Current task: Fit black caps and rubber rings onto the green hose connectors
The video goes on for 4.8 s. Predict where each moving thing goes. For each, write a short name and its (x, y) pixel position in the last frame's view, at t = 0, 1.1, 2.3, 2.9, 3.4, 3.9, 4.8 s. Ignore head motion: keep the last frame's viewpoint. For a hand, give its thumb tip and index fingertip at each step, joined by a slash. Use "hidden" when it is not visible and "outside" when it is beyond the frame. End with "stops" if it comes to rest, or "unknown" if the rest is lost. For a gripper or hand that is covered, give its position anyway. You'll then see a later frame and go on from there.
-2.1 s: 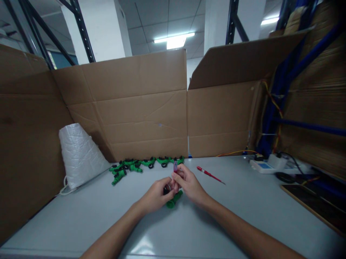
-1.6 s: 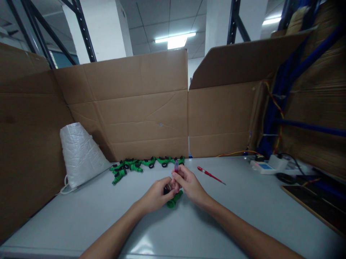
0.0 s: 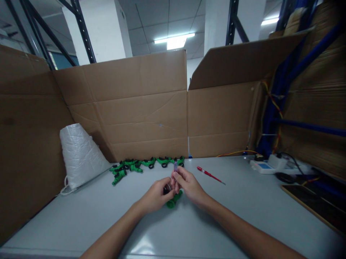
purple-handled screwdriver: (175, 171) (174, 173) (174, 173) (175, 172) (177, 170) (177, 170) (185, 169)
left hand: (178, 192)/(176, 193) (180, 193)/(176, 193) (180, 194)/(176, 194) (180, 194)/(176, 194) (179, 194)/(175, 193) (179, 192)/(175, 195) (168, 179)/(167, 182)
right hand: (173, 172)/(174, 179) (171, 176)/(177, 179) (171, 175)/(178, 179) (171, 175)/(176, 179) (176, 170)/(173, 172) (176, 170)/(174, 171) (183, 168)/(182, 158)

